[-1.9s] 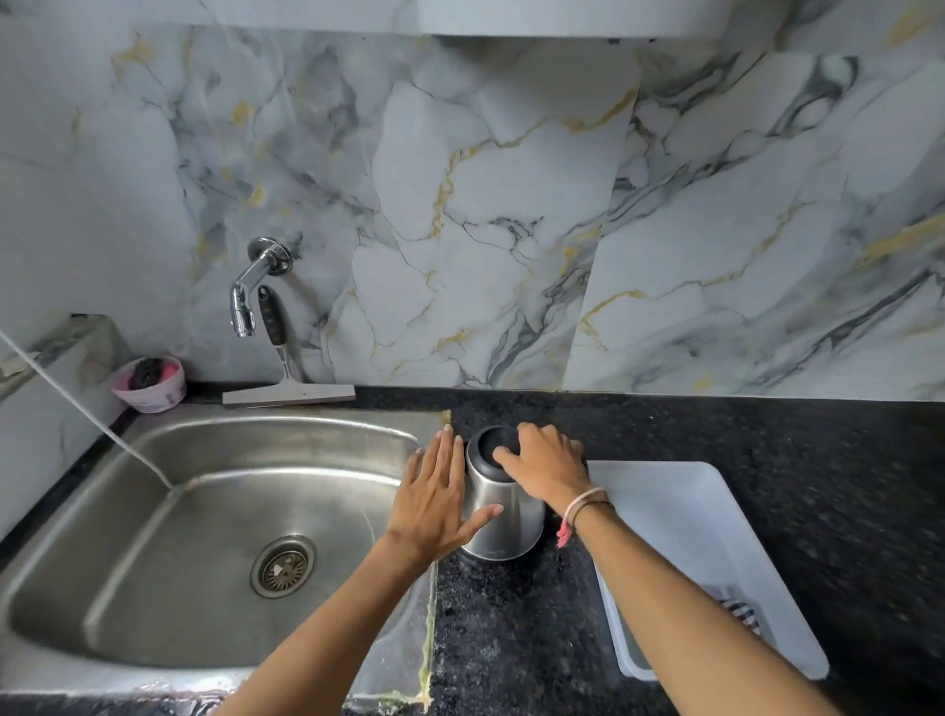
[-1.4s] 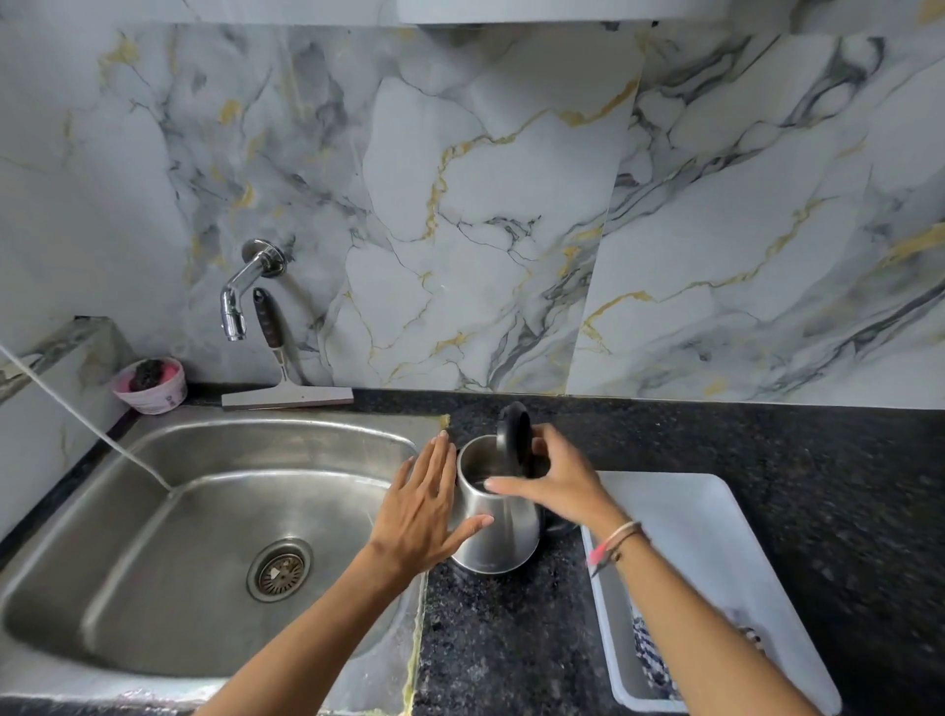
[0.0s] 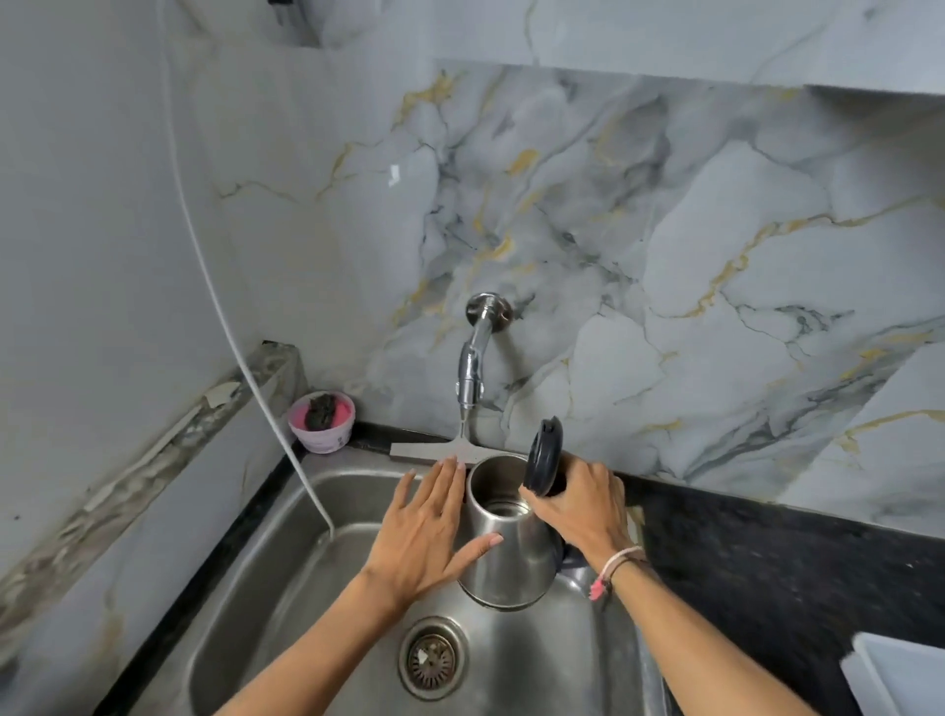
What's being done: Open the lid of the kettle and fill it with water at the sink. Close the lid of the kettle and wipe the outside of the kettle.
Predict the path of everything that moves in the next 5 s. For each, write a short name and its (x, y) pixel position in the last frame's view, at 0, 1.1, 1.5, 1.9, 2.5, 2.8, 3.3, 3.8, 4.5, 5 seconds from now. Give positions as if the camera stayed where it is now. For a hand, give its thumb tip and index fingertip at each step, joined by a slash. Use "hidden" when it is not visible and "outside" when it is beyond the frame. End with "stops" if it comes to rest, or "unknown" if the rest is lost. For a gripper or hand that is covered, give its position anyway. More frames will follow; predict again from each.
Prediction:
steel kettle with black lid and handle: (509, 536) (479, 488) (485, 488) (488, 489) (491, 494) (482, 493) (477, 496) (505, 513) (794, 696) (807, 699)
left hand: (496, 532)/(458, 466) (474, 392)/(467, 390) (468, 392)/(466, 389) (465, 392)/(463, 391) (465, 393)/(463, 391) (465, 393)/(468, 389) (465, 393)/(477, 381) (496, 405)/(480, 401) outside/(735, 591) (789, 626)/(747, 565)
right hand: (522, 488)/(546, 485) (495, 438)/(515, 446) (498, 440)/(518, 444) (503, 441)/(524, 447) (505, 449)/(526, 451) (495, 449)/(517, 453) (487, 449)/(510, 452) (524, 463)/(546, 465) (846, 646)/(859, 643) (940, 642)/(879, 576)

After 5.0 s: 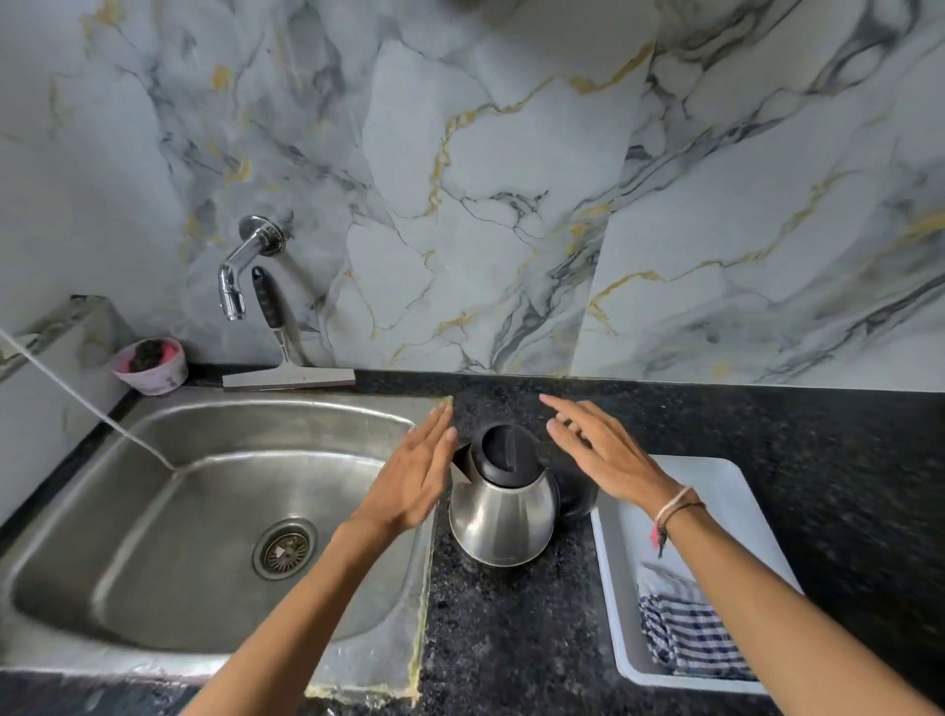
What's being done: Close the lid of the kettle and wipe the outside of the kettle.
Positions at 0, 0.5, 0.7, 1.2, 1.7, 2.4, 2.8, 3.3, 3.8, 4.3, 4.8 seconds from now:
checked cloth: (691, 627) (691, 627) (691, 627) (731, 642) (626, 587) (467, 497) (464, 526) (475, 495) (479, 530) (460, 471) (452, 531)
left hand: (453, 436)/(448, 405) (483, 420)/(465, 393) (517, 428)/(500, 392) (690, 634)/(676, 596) (540, 582)/(545, 537) (432, 461)/(422, 439) (439, 508)/(431, 481) (429, 467)/(452, 459) (447, 520)/(446, 502) (453, 417)/(466, 431) (416, 514)/(422, 494)
right hand: (550, 426)/(542, 395) (519, 411)/(526, 405) (574, 428)/(561, 422) (732, 650)/(704, 594) (643, 545)/(621, 525) (460, 428)/(458, 394) (458, 426)/(458, 392) (457, 427)/(454, 394) (460, 423)/(459, 387) (465, 409)/(468, 371) (468, 432)/(492, 432)

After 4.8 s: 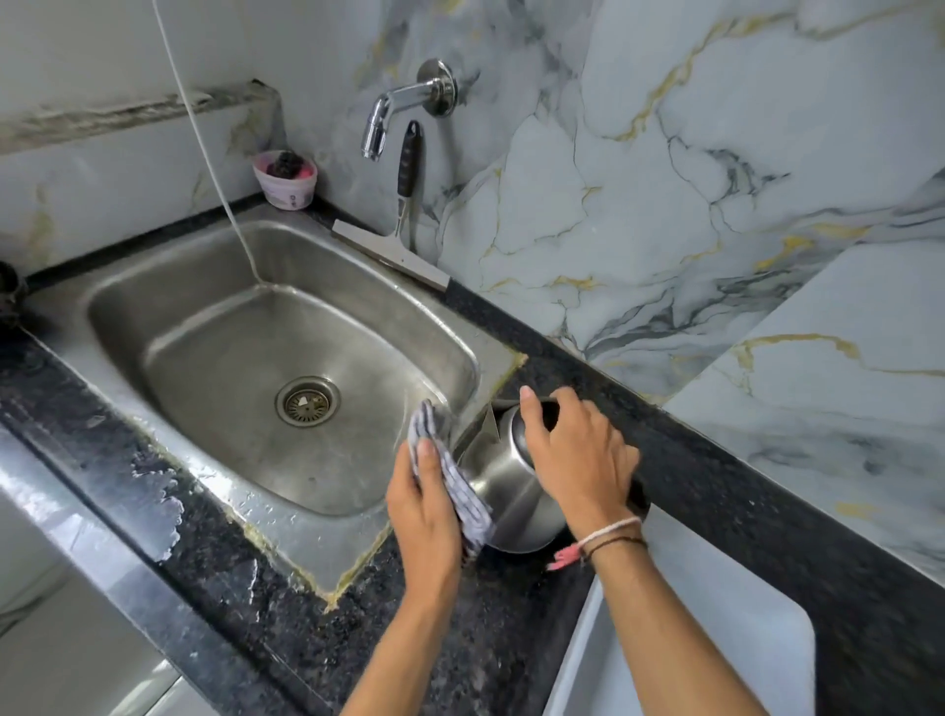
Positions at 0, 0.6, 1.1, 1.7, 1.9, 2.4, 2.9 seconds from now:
steel kettle with black lid and handle: (517, 480) (506, 468) (515, 469) (529, 427) (531, 416) (522, 422) (522, 422)
checked cloth: (452, 481) (495, 415) (469, 472) (488, 445) (498, 448) (597, 381) outside
left hand: (427, 440)/(445, 426) (525, 386)/(543, 398) (454, 436)/(464, 416) (479, 428)/(467, 416) (482, 429)/(466, 415) (573, 337)/(610, 318) (656, 684)/(660, 641)
right hand: (528, 393)/(552, 410) (524, 382)/(546, 336) (519, 377)/(542, 359) (549, 341)/(571, 369) (558, 335)/(578, 363) (657, 399)/(604, 419) outside/(716, 690)

